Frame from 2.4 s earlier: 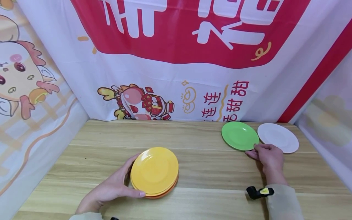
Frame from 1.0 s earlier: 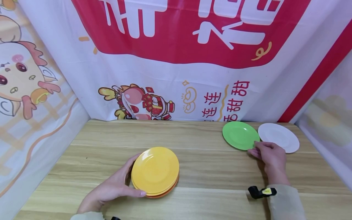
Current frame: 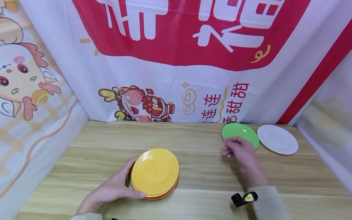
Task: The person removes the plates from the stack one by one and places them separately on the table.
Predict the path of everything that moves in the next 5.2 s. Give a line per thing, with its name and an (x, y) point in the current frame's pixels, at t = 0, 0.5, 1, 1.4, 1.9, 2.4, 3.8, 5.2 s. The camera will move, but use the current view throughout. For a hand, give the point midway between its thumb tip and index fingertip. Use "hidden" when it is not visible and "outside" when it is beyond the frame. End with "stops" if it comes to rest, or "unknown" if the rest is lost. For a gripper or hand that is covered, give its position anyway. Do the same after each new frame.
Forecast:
right hand: (221, 140) (196, 151) (184, 157) (174, 163) (173, 168) (173, 168) (173, 168) (176, 163)

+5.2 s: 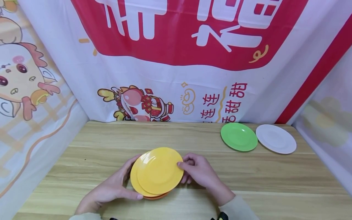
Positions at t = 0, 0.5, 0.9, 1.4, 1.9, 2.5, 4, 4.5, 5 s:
small yellow plate: (160, 170) (165, 169) (167, 166) (169, 163) (170, 161) (171, 159) (174, 156) (178, 152) (182, 149)
right hand: (175, 163) (178, 160) (180, 159) (183, 156) (184, 155) (186, 154) (188, 151) (192, 149) (196, 147)

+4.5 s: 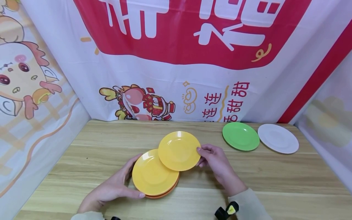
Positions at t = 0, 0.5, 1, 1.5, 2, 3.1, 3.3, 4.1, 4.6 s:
small yellow plate: (179, 151) (183, 148) (187, 145) (192, 143) (197, 141) (202, 139) (203, 139) (205, 135) (205, 136)
right hand: (194, 148) (197, 146) (201, 145) (206, 144) (209, 143) (214, 142) stops

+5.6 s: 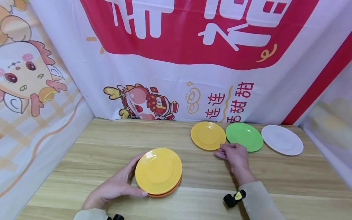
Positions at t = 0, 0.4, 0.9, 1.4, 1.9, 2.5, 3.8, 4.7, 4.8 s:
right hand: (219, 144) (218, 144) (199, 146) (177, 158) (176, 163) stops

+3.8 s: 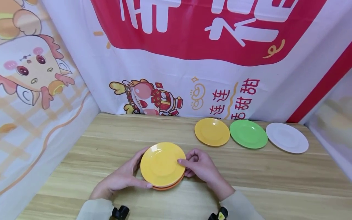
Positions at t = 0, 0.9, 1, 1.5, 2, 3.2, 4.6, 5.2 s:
large yellow plate: (163, 164) (164, 164) (164, 164) (164, 164) (166, 164) (168, 163) (169, 162) (172, 161)
right hand: (179, 159) (180, 158) (180, 158) (180, 158) (181, 157) (183, 156) (184, 157) (187, 154)

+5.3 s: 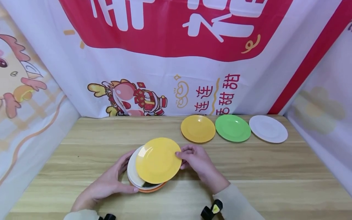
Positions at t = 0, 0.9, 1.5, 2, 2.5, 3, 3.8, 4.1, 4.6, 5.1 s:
large yellow plate: (159, 161) (197, 146) (217, 145) (230, 146) (244, 146) (253, 147) (270, 152) (273, 157) (277, 161) hidden
right hand: (174, 153) (212, 144) (231, 146) (244, 149) (257, 150) (265, 151) (284, 155) (288, 159) (291, 164) unknown

